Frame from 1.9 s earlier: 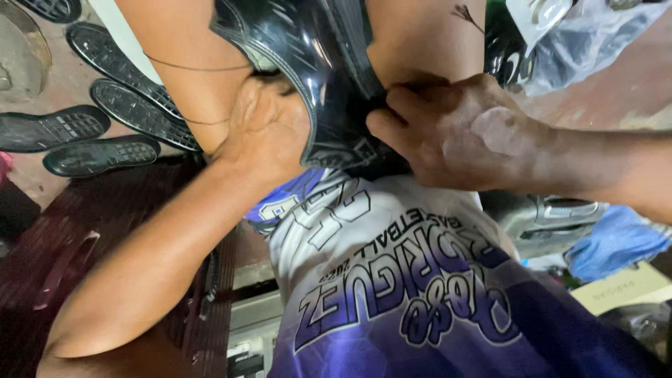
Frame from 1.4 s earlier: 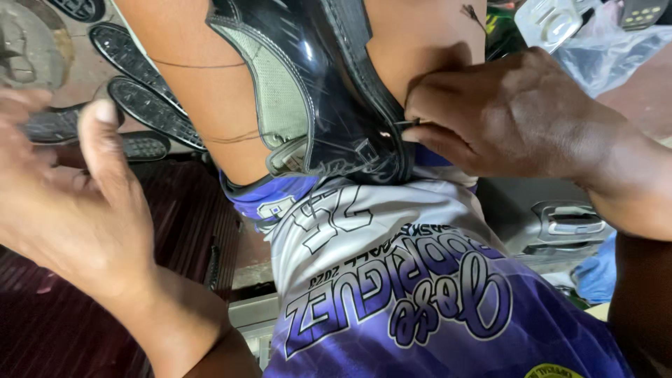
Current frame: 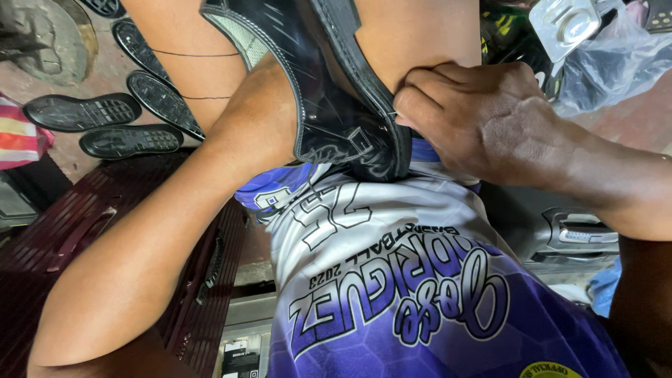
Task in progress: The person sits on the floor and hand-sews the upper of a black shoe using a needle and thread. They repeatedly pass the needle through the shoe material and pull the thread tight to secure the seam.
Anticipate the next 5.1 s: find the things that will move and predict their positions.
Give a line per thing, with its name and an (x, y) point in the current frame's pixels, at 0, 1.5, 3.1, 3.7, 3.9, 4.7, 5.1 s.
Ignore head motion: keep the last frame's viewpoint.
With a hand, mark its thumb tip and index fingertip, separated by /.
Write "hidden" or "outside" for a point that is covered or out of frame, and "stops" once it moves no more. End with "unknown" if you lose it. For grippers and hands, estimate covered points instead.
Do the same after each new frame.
black leather shoe: (320, 79) (327, 72) (298, 57) (329, 76) (314, 79) (313, 81) (302, 80)
sewing awl needle: (397, 113) (510, 78) hidden (477, 123) (437, 130) (415, 133) (466, 155)
black sewing thread: (205, 97) (434, 97) (435, 88) (427, 105) (404, 111) (462, 83) (433, 72)
left hand: (342, 112)/(340, 84) (291, 89)/(295, 81) (423, 167)/(398, 9) (293, 113)/(308, 101) (263, 110)/(255, 109) (218, 119)/(210, 108) (273, 120)/(272, 116)
right hand: (405, 120)/(412, 107) (472, 111)/(546, 83) (588, 52)/(578, 41) (466, 131)/(457, 89) (406, 174)/(416, 98) (368, 171)/(379, 100) (447, 196)/(455, 103)

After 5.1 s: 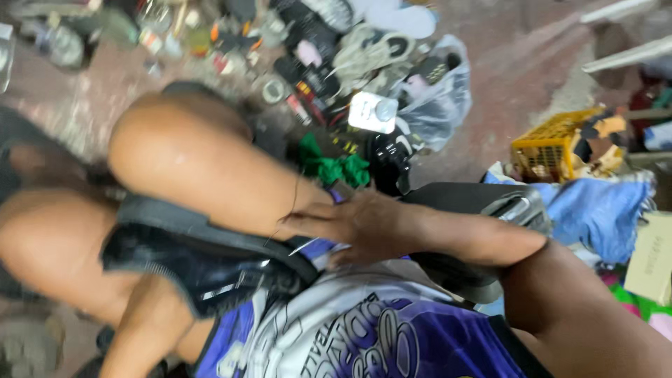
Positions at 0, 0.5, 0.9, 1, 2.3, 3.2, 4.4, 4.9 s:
black leather shoe: (205, 257) (213, 255) (198, 250) (190, 252) (214, 260) (205, 270) (226, 253) (224, 243)
sewing awl needle: (313, 242) (290, 240) (253, 258) (243, 258) (319, 221) hidden (278, 242) (267, 242)
black sewing thread: (294, 197) (286, 200) (278, 202) (276, 203) hidden hidden (142, 303) (147, 293)
left hand: (195, 297)/(196, 294) (240, 246)/(236, 243) (223, 272)/(217, 266) (223, 272)/(218, 265) (224, 272)/(211, 248) (233, 278)/(206, 260) (239, 271)/(218, 267) (217, 271)/(215, 271)
right hand: (326, 273)/(278, 220) (299, 257)/(306, 243) (235, 276)/(253, 269) (229, 274)/(248, 268) (308, 226)/(293, 217) (378, 162)/(381, 153) (300, 252)/(281, 243) (293, 257)/(282, 244)

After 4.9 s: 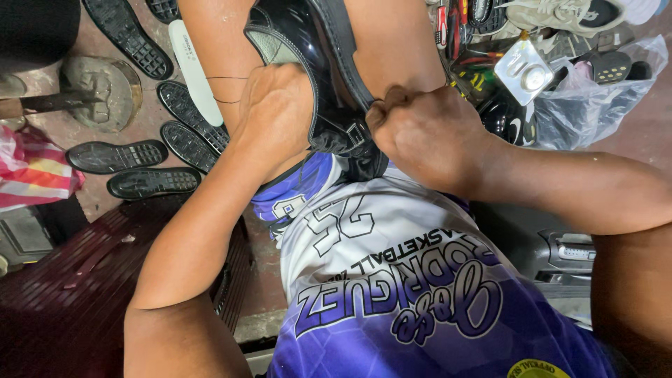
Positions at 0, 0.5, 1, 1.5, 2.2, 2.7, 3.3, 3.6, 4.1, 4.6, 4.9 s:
black leather shoe: (328, 79) (332, 85) (330, 81) (328, 70) (325, 67) (325, 63) (332, 74) (331, 78) (333, 74) (327, 68) (320, 47)
sewing awl needle: (378, 102) (386, 114) hidden hidden (391, 99) (383, 97) (385, 100) (385, 99) (385, 97) (459, 64) (468, 93)
black sewing thread: (226, 80) (229, 81) (233, 77) (228, 70) (223, 70) (226, 68) (232, 79) (234, 80) (232, 77) (409, 82) (409, 91)
left hand: (300, 108)/(299, 105) (318, 112)/(310, 104) (313, 112)/(315, 104) (318, 100)/(317, 88) (308, 108)/(311, 100) (304, 85)/(304, 89) (314, 95)/(321, 88) (318, 99)/(324, 94) (316, 99)/(315, 96) (308, 87)/(305, 82) (378, 112)/(371, 89)
right hand: (395, 137)/(391, 116) (413, 122)/(405, 112) (408, 115)/(392, 106) (384, 107)/(381, 100) (386, 107)/(396, 96) (385, 108)/(399, 97) (388, 111)/(398, 94) (395, 112)/(394, 101) (387, 110)/(412, 83) (429, 90)/(482, 64) (433, 108)/(480, 82)

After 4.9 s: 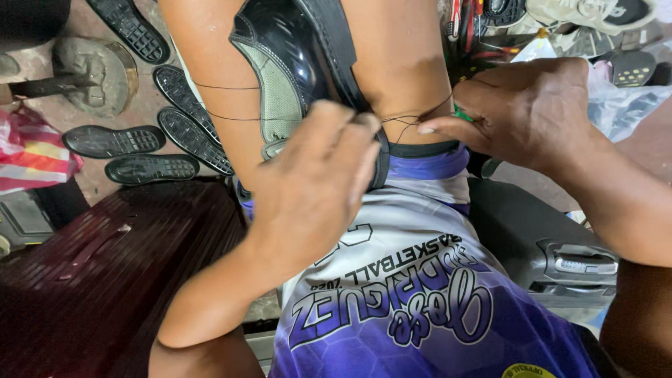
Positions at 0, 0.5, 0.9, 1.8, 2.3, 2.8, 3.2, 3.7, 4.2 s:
black leather shoe: (310, 79) (311, 70) (304, 82) (305, 79) (323, 83) (317, 81) (320, 84) (327, 84) (326, 87)
sewing awl needle: (467, 119) (411, 155) (474, 148) (408, 151) (413, 147) (396, 134) (399, 134) (401, 133) (391, 121)
black sewing thread: (404, 120) (405, 127) (412, 142) (409, 99) (229, 89) (229, 123) (216, 83) (222, 87) (224, 93)
left hand: (368, 146)/(362, 125) (379, 119)/(378, 111) (377, 160)/(402, 72) (407, 167)/(383, 37) (290, 130)/(288, 122) (98, 95)/(76, 138) (292, 121)/(292, 114) (314, 125)/(319, 116) (328, 140)/(319, 120)
right hand: (430, 132)/(480, 108) (398, 182)/(408, 128) (434, 156)/(437, 153) (422, 144)/(413, 124) (378, 173)/(388, 114) (351, 159)/(370, 109) (391, 174)/(392, 85) (395, 151)/(411, 126) (387, 122)/(396, 132)

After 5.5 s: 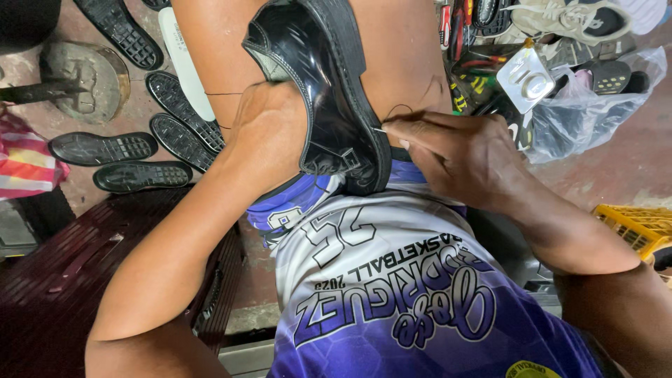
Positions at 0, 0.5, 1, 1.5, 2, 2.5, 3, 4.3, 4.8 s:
black leather shoe: (328, 94) (331, 92) (332, 93) (332, 96) (330, 90) (333, 90) (328, 91) (337, 82) (338, 80)
sewing awl needle: (386, 130) (382, 120) (379, 111) (384, 122) (385, 122) (386, 122) (381, 125) hidden (381, 111)
black sewing thread: (223, 94) (225, 94) (226, 94) (226, 91) (227, 95) (241, 84) (230, 95) (241, 81) (236, 82)
left hand: (308, 125)/(309, 113) (327, 126)/(317, 113) (314, 126)/(315, 110) (324, 126)/(316, 113) (323, 127)/(319, 117) (222, 97)/(217, 100) (302, 136)/(301, 136) (318, 109)/(312, 109) (315, 106)/(317, 108)
right hand: (415, 144)/(394, 123) (416, 148)/(393, 123) (399, 141)/(389, 124) (406, 117)/(394, 118) (397, 135)/(381, 124) (381, 131)/(398, 116) (383, 132)/(392, 123) (389, 129)/(388, 117) (387, 115)/(419, 101)

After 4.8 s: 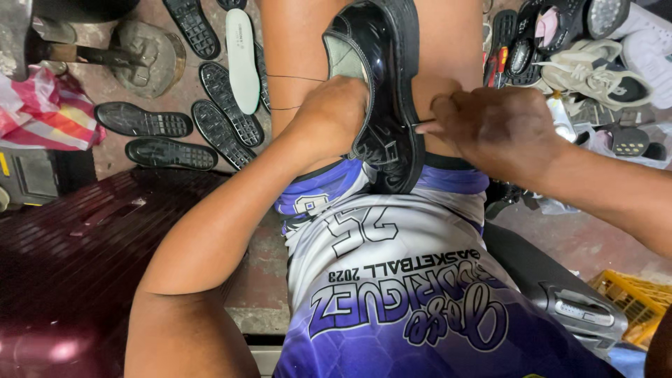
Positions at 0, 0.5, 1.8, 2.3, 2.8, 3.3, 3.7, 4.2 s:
black leather shoe: (383, 94) (382, 96) (347, 56) (334, 63) (361, 70) (362, 73) (374, 86) (371, 86)
sewing awl needle: (423, 123) (450, 118) (421, 137) (434, 114) (451, 85) (439, 146) (460, 129) (421, 138)
black sewing thread: (294, 79) (436, 125) (277, 77) (266, 72) (423, 100) (434, 100) (433, 105) (295, 97)
left hand: (359, 113)/(360, 116) (365, 121)/(364, 116) (403, 87)/(406, 51) (403, 123)/(417, 60) (415, 167)/(405, 49) (420, 160)/(418, 44) (341, 98)/(346, 77) (266, 80)/(223, 113)
right hand: (428, 128)/(461, 119) (437, 133)/(490, 122) (398, 153)/(409, 106) (379, 136)/(381, 112) (446, 84)/(456, 79) (452, 145)/(450, 123) (455, 138)/(448, 108) (376, 157)/(402, 112)

